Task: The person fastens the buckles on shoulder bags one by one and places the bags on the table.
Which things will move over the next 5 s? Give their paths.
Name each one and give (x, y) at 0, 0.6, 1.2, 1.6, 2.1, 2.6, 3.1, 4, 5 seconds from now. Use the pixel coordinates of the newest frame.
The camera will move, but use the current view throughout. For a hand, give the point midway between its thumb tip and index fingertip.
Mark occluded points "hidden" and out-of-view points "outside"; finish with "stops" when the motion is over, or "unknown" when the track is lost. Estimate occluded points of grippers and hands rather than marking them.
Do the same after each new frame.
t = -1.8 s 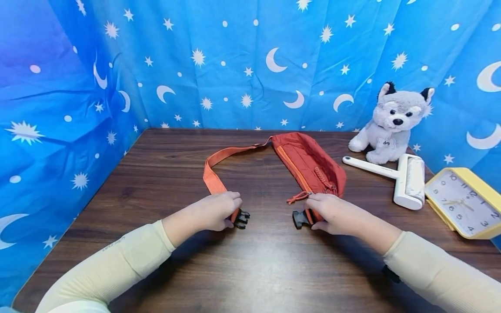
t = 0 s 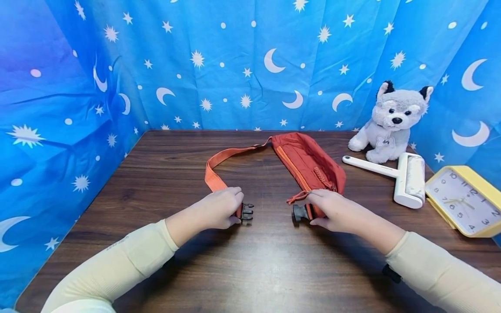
left hand: (241, 214) (246, 214) (250, 213) (253, 212) (255, 212) (258, 212) (260, 213) (263, 213) (266, 213)
right hand: (310, 214) (309, 213) (307, 213) (305, 213) (303, 212) (301, 212) (299, 212) (296, 213) (295, 214)

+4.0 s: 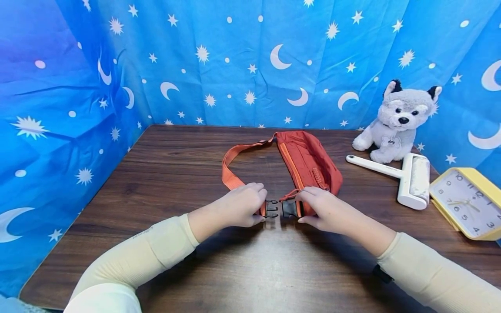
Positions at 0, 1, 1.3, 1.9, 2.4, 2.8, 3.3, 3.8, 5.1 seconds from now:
left hand: (266, 211) (269, 211) (269, 211) (270, 210) (271, 209) (271, 210) (273, 210) stops

